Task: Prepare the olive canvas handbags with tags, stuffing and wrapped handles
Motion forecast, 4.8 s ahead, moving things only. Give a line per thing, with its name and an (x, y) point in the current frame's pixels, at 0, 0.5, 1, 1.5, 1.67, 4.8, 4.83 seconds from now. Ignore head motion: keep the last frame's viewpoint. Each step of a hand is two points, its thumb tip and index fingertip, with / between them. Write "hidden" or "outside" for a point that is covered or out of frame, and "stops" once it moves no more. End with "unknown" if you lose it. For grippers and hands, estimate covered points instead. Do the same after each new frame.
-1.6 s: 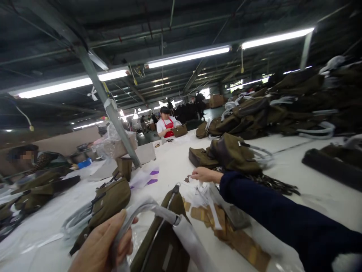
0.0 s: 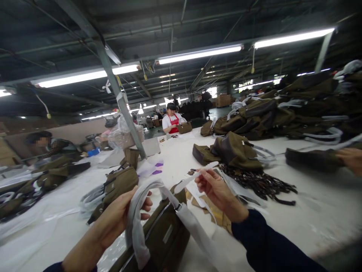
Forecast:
olive canvas handbag with wrapped handles: (161, 236) (155, 254) (148, 259) outside outside (180, 218) (181, 218)
white wrapping paper strip: (197, 174) (181, 212) (147, 191) (145, 202) (148, 206) (161, 196) (161, 196)
left hand: (143, 190)/(151, 195) (152, 208)/(155, 213) (143, 181)/(142, 184) (147, 191)/(143, 196) (149, 192)/(144, 197) (169, 208)/(164, 187) (169, 208)/(164, 188)
right hand: (202, 172)/(197, 173) (172, 215)/(167, 214) (151, 195)/(150, 201) (152, 193)/(153, 205) (155, 197)/(157, 209) unknown

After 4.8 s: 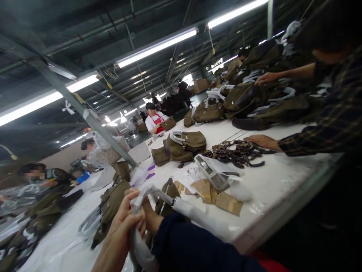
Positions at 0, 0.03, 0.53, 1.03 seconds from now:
olive canvas handbag with wrapped handles: (160, 213) (160, 213) (153, 270) (150, 262)
white wrapping paper strip: (138, 201) (138, 201) (137, 208) (133, 209)
left hand: (145, 209)/(142, 192) (146, 209)/(143, 192) (134, 214)/(130, 201) (128, 216)/(125, 221)

